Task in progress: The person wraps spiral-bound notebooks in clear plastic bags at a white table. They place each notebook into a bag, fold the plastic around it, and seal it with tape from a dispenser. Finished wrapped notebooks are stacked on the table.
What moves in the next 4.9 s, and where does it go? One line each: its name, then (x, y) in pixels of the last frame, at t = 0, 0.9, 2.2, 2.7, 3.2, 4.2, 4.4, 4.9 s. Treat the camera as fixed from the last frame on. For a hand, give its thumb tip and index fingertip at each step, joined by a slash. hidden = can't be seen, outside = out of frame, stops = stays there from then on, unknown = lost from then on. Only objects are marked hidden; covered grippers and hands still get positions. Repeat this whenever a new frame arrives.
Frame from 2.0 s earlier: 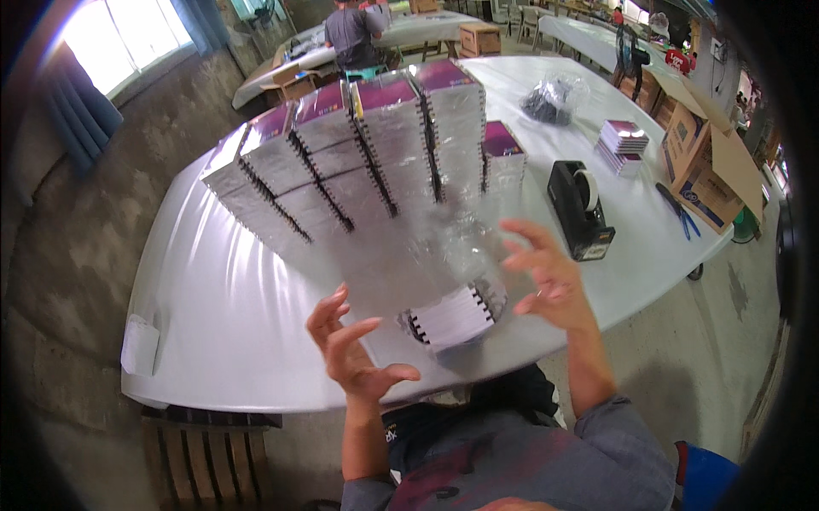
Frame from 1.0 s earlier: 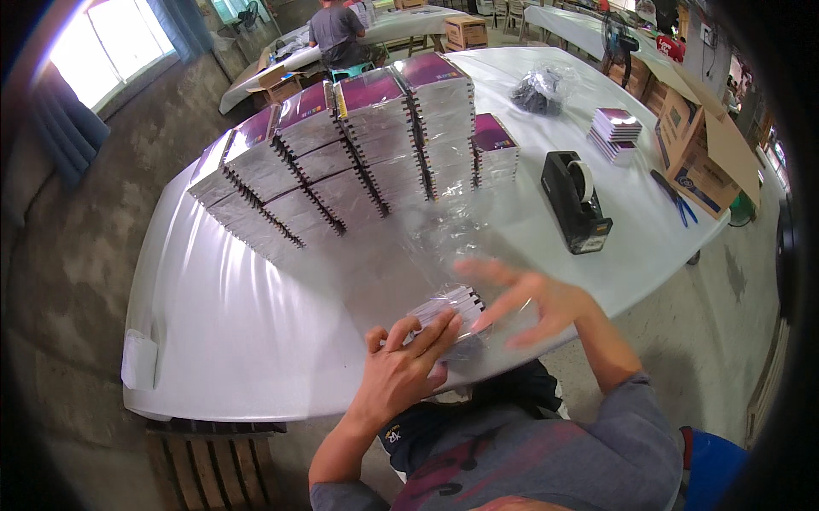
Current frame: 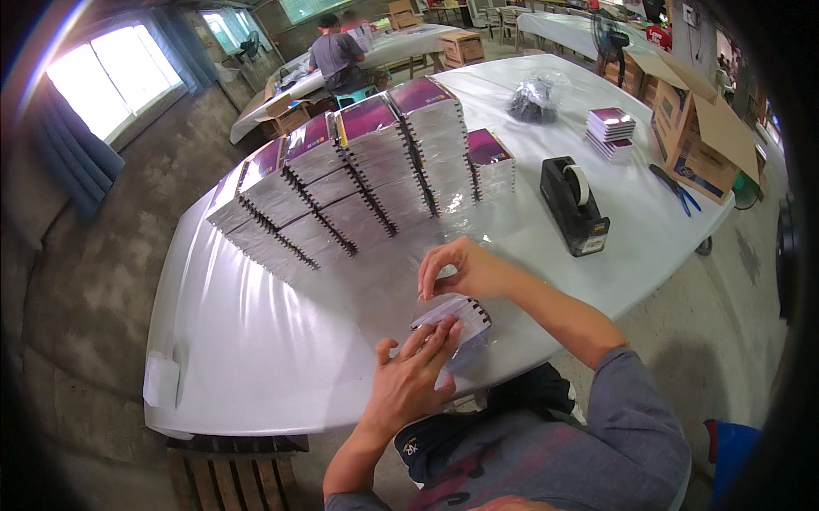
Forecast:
left hand: (446, 377)/(455, 329) (438, 382)/(470, 332) (441, 384)/(476, 333) (438, 388)/(479, 337) (447, 395)/(486, 347) (445, 402)/(484, 349) (450, 396)/(486, 349) (454, 351)/(448, 332)
right hand: (432, 294)/(424, 290) (597, 204)/(596, 216) (460, 317)/(432, 245) (478, 295)/(446, 224) (455, 317)/(416, 246) (458, 314)/(414, 249) (485, 305)/(431, 242) (473, 324)/(461, 292)

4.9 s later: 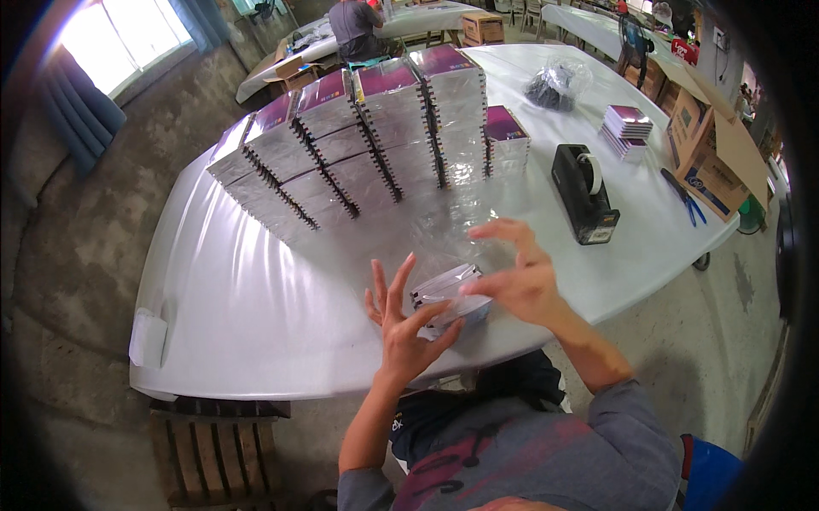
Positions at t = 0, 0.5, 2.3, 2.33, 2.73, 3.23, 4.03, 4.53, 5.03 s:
left hand: (453, 323)/(450, 303) (447, 284)/(412, 248) (441, 296)/(429, 266) (441, 298)/(426, 260) (445, 325)/(453, 290) (446, 324)/(451, 301) (448, 329)/(454, 303) (453, 326)/(438, 289) (448, 329)/(456, 298)
right hand: (478, 296)/(473, 259) (450, 288)/(456, 214) (454, 291)/(451, 281) (456, 289)/(451, 281) (487, 325)/(466, 319) (602, 201)/(600, 210) (632, 254)/(635, 248) (485, 298)/(481, 311) (460, 312)/(455, 326)

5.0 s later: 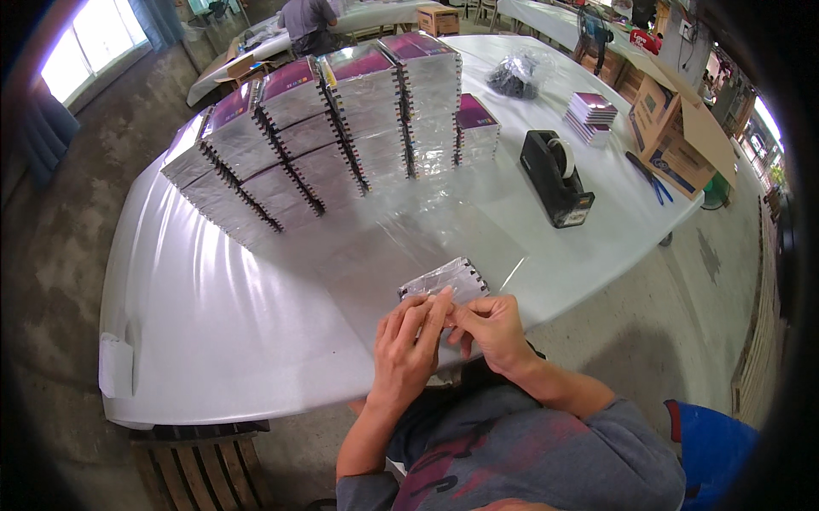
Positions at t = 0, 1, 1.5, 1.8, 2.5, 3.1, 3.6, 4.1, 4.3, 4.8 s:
plastic-wrapped bundle of spiral notebooks: (444, 293) (505, 290) (534, 120) (483, 96) (474, 97) stops
stack of spiral notebooks with blue and purple covers: (592, 109) (592, 109) (592, 109) (592, 109) (592, 109) (590, 111) (587, 105) (556, 107) (481, 207) (444, 288)
left hand: (437, 326)/(444, 292) (521, 352)/(566, 348) (467, 322)/(445, 264) (465, 334)/(446, 274) (491, 342)/(473, 294) (471, 332)/(466, 308) (485, 332)/(462, 298) (501, 322)/(471, 291) (481, 311)/(391, 274) (480, 318)/(388, 265)
right hand: (449, 307)/(443, 322) (535, 282)/(508, 266) (552, 120)/(542, 104) (490, 89)/(482, 80) (572, 139)/(574, 100) (574, 129)/(584, 99) (584, 117)/(594, 96) (568, 125)/(572, 81) (501, 227)/(485, 165) (454, 320)/(440, 234)

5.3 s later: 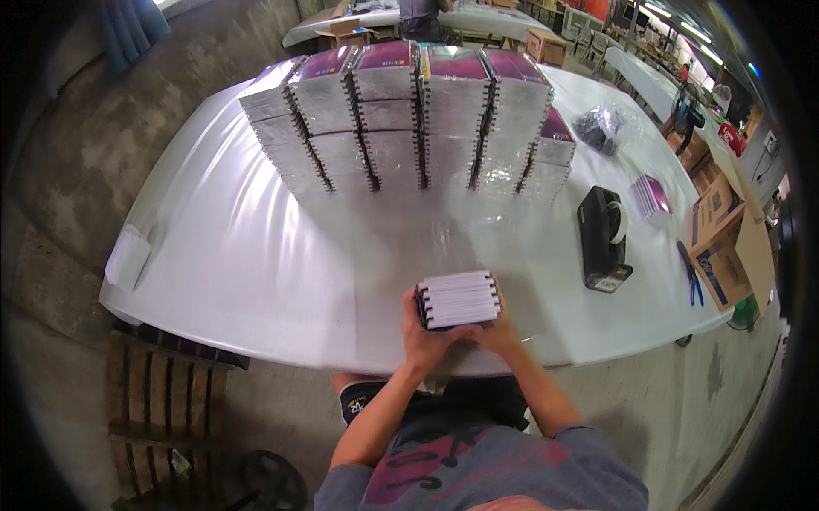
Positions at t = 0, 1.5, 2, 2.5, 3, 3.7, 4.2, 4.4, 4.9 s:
stack of spiral notebooks with blue and purple covers: (458, 301) (442, 273) (446, 273) (441, 260) (437, 272) stops
clear plastic wrapping sheet: (458, 287) (447, 289) (456, 284) (459, 284) (446, 277) (462, 283) (473, 278) (474, 276) (459, 275)
left hand: (478, 324)/(429, 288) (388, 308)/(377, 261) (441, 304)/(416, 238) (457, 312)/(426, 235) (418, 223)/(418, 203) (431, 300)/(435, 274) (434, 301)/(439, 271) (434, 300)/(439, 271) (437, 297)/(473, 248)
right hand: (450, 331)/(471, 280) (429, 278)/(434, 270) (430, 278)/(437, 271) (433, 269)/(468, 242) (439, 270)/(469, 245) (483, 283)/(511, 263) (508, 288)/(548, 249) (517, 283)/(554, 242) (468, 275)/(484, 236)

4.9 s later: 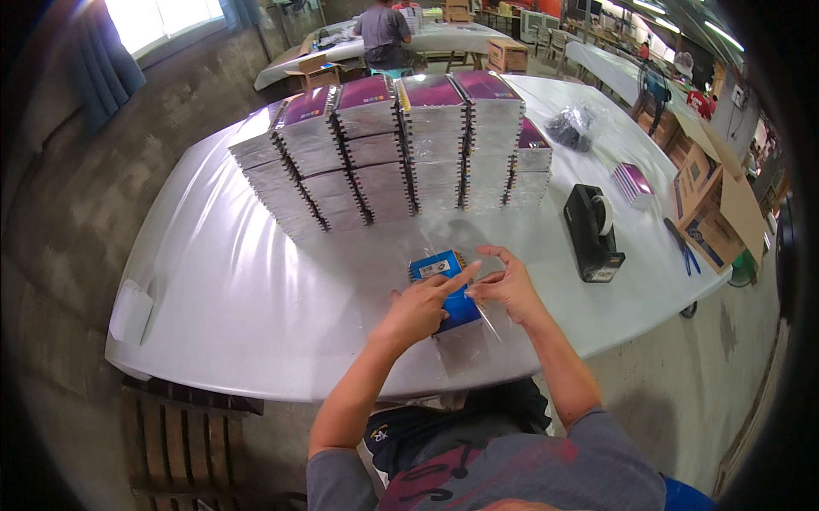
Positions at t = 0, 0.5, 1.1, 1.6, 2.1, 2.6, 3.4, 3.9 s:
clear plastic wrapping sheet: (461, 291) (484, 285) (455, 286) (459, 292) (454, 299) (447, 294) (448, 298) (452, 299)
left hand: (443, 315)/(471, 264) (438, 316)/(471, 261) (439, 313)/(474, 263) (438, 314)/(456, 263) (442, 316)/(452, 266) (446, 315)/(454, 266) (479, 322)/(456, 272) (475, 312)/(429, 260)
right hand: (469, 290)/(478, 250) (508, 288)/(521, 261) (450, 291)/(449, 261) (480, 271)/(476, 243) (477, 325)/(474, 296) (469, 269)/(425, 255) (463, 285)/(458, 280) (451, 298)/(412, 258)

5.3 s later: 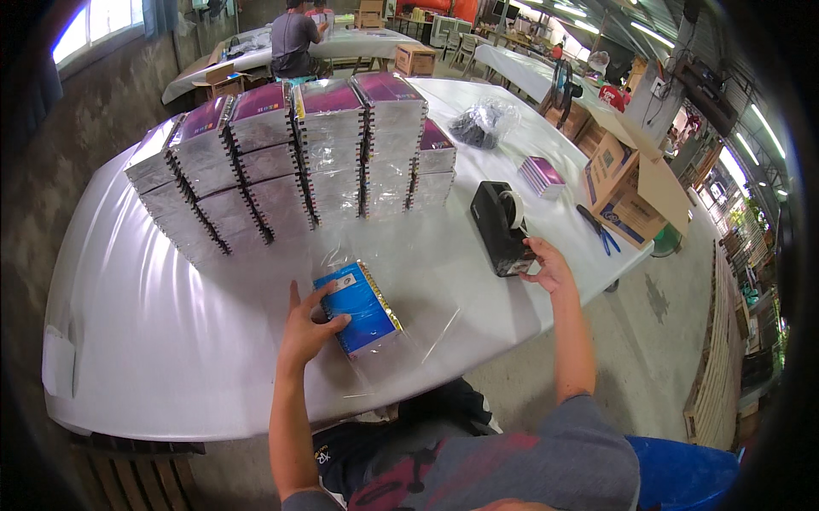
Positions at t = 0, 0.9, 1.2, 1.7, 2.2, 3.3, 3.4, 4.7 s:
stack of spiral notebooks with blue and purple covers: (358, 308) (358, 307) (360, 309) (359, 303) (379, 319) (383, 333) stops
clear plastic wrapping sheet: (358, 308) (360, 312) (361, 312) (360, 305) (378, 311) (384, 324) stops
left hand: (345, 319)/(329, 283) (346, 320)/(329, 283) (352, 319)/(334, 282) (360, 315)/(312, 289) (410, 350)/(322, 301) (381, 370)/(387, 341) (379, 370)/(387, 342) (383, 365)/(378, 315)
right hand: (531, 238)/(526, 242) (399, 293)/(388, 240) (333, 307)/(316, 246) (368, 307)/(380, 277) (400, 344)/(396, 277) (419, 359)/(405, 318) (418, 357)/(402, 319) (406, 350)/(387, 332)

